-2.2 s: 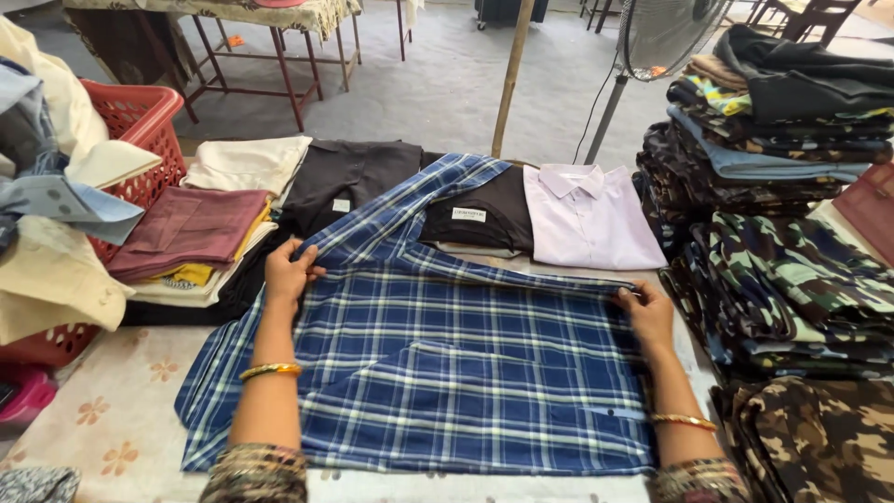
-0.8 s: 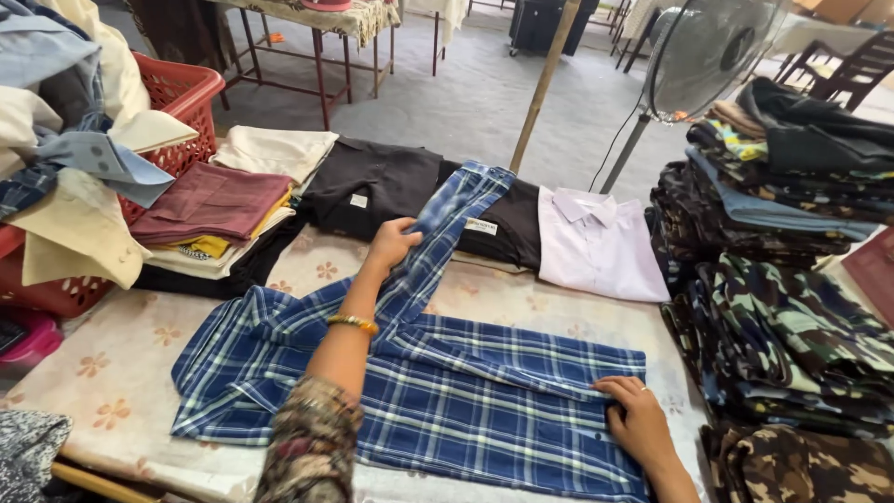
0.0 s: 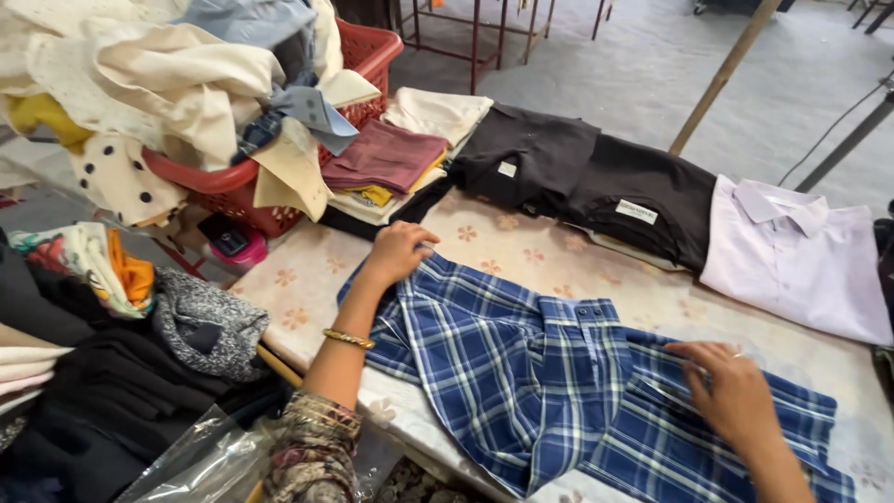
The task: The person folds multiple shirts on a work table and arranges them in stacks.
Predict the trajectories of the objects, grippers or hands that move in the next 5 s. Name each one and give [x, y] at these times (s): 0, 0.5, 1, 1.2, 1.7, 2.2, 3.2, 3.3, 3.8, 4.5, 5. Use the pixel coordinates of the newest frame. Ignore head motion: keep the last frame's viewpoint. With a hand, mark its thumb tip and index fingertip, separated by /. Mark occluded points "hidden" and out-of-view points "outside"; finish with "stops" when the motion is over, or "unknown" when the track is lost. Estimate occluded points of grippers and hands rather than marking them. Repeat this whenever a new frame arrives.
blue plaid shirt: [566, 384] [571, 374] [573, 338] [564, 343] [570, 336] [563, 338] [563, 333] [563, 335] [567, 340] [560, 334] [559, 334]
left hand: [429, 248]/[437, 238] [432, 251]/[430, 238] [504, 252]/[510, 225] [506, 270]/[508, 236] [492, 258]/[477, 224] [491, 280]/[489, 275] [477, 266]/[470, 260] [477, 263]/[471, 255] [474, 257]/[471, 247] [464, 254]/[466, 240] [464, 254]/[467, 242]
right hand: [684, 367]/[672, 347] [811, 406]/[826, 408] [693, 338]/[709, 315] [608, 303]/[641, 272] [774, 365]/[787, 339] [767, 415]/[764, 394] [879, 380]/outside [839, 383]/[862, 374] [881, 403]/[890, 382] [882, 425]/[877, 394] [793, 428]/[830, 359]

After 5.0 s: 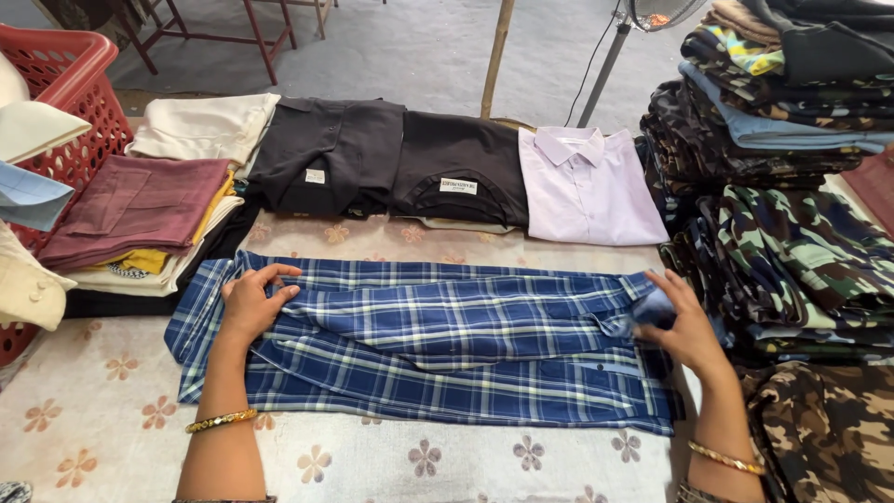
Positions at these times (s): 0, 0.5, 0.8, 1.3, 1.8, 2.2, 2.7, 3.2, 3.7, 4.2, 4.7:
blue plaid shirt: [426, 340] [431, 339] [433, 339] [411, 345] [398, 345] [391, 346] [399, 342] [402, 346] stops
left hand: [299, 290]/[298, 276] [297, 275]/[293, 267] [336, 270]/[337, 260] [458, 377]/[470, 330] [492, 368]/[501, 336] [596, 353]/[619, 318] [593, 289]/[591, 280] [604, 287]/[603, 277] [623, 337]/[618, 287] [589, 283]/[593, 280] [628, 328]/[630, 296]
right hand: [632, 344]/[640, 275] [662, 294]/[684, 280] [651, 300]/[678, 281] [603, 300]/[606, 276] [625, 305]/[626, 291] [649, 311]/[642, 295] [623, 351]/[625, 323] [628, 332]/[638, 298] [648, 293]/[646, 272] [615, 332]/[619, 325] [651, 291]/[641, 287]

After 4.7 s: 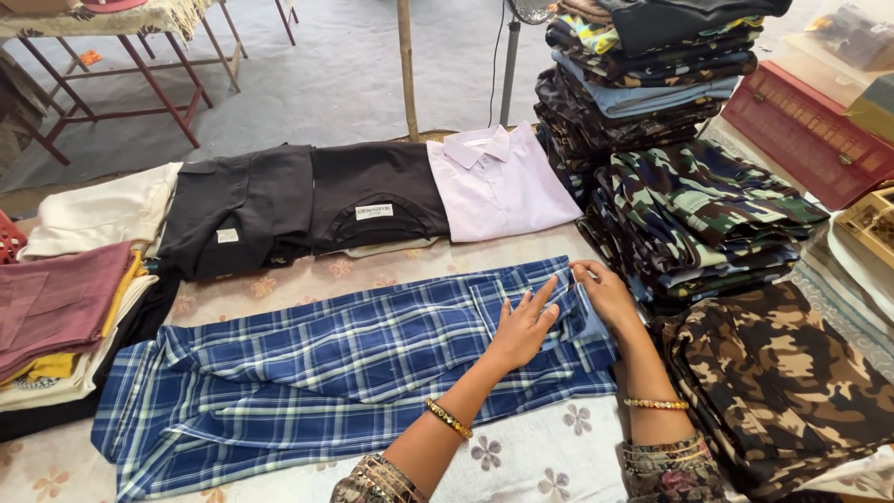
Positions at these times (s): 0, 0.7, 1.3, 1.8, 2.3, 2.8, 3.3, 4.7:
blue plaid shirt: [356, 370] [353, 375] [352, 374] [353, 377] [353, 379] [354, 373] [354, 373] [336, 373]
left hand: [556, 309]/[555, 278] [539, 324]/[545, 298] [490, 289]/[487, 272] [530, 335]/[526, 296] [520, 349]/[536, 319] [534, 357]/[543, 323] [529, 352]/[541, 322] [472, 338]/[457, 317]
right hand: [576, 268]/[568, 266] [574, 321]/[573, 281] [512, 331]/[495, 302] [583, 302]/[595, 266] [570, 318]/[591, 267] [564, 316]/[583, 267] [558, 309]/[576, 267] [484, 326]/[479, 294]

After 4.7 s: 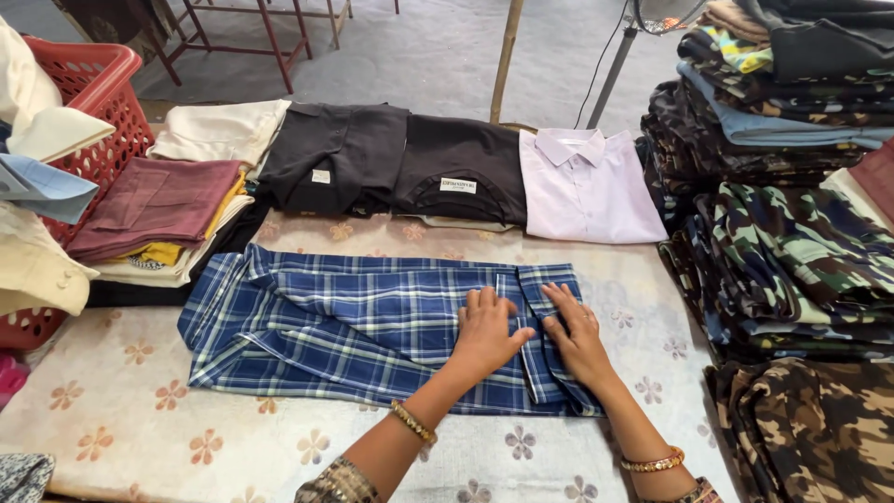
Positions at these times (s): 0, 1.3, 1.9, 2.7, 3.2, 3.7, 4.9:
blue plaid shirt: [391, 331] [388, 327] [385, 326] [375, 327] [374, 330] [474, 336] [401, 325]
left hand: [529, 329]/[518, 306] [531, 349]/[542, 351] [535, 389]/[541, 394] [511, 314]/[510, 283] [524, 305]/[522, 297] [604, 286]/[607, 277] [339, 288]/[318, 272]
right hand: [543, 321]/[543, 289] [539, 339]/[527, 303] [565, 328]/[551, 295] [535, 337]/[547, 280] [565, 302]/[570, 281] [654, 288]/[660, 277] [572, 315]/[573, 297]

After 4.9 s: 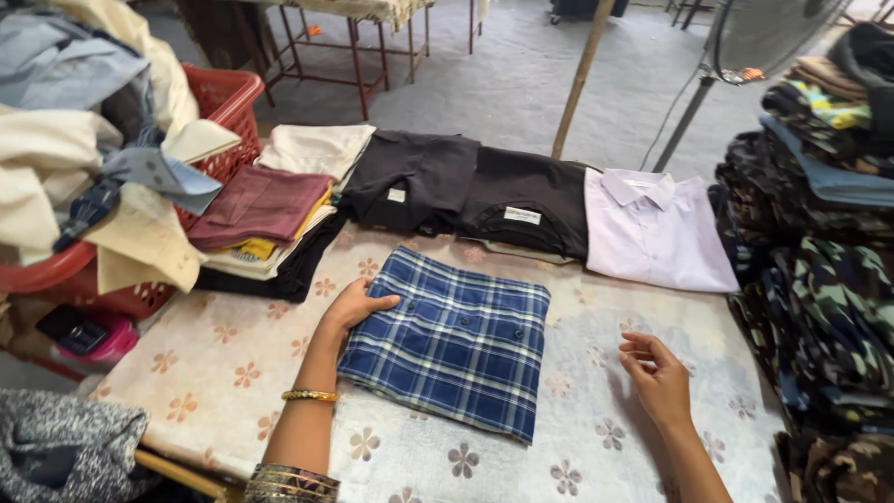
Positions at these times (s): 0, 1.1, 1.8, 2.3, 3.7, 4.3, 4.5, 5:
blue plaid shirt: [450, 342] [517, 346] [511, 349] [514, 353] [515, 341] [516, 333] [516, 332] [515, 344]
left hand: [397, 299]/[379, 283] [497, 372]/[502, 354] [444, 324]/[439, 307] [454, 353]/[466, 332] [469, 347]/[471, 278] [466, 310]/[454, 282] [463, 305]/[447, 248] [448, 366]/[438, 315]
right hand: [624, 354]/[625, 336] [612, 354]/[610, 337] [592, 371]/[572, 340] [599, 388]/[571, 344] [595, 364]/[566, 314] [574, 334]/[577, 304] [588, 328]/[593, 296] [585, 382]/[595, 349]

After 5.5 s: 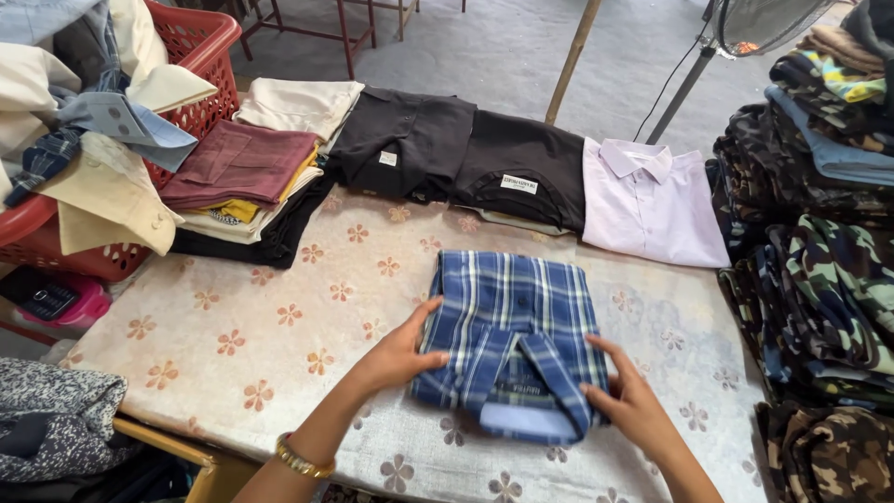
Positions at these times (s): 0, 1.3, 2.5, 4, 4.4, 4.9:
left hand: [452, 351]/[437, 285] [519, 313]/[513, 256] [571, 343]/[571, 291] [429, 363]/[432, 334] [433, 362]/[434, 322] [428, 370]/[426, 324]
right hand: [580, 382]/[590, 336] [521, 314]/[531, 270] [568, 287]/[580, 248] [595, 402]/[590, 372] [597, 401]/[594, 372] [589, 416]/[588, 392]

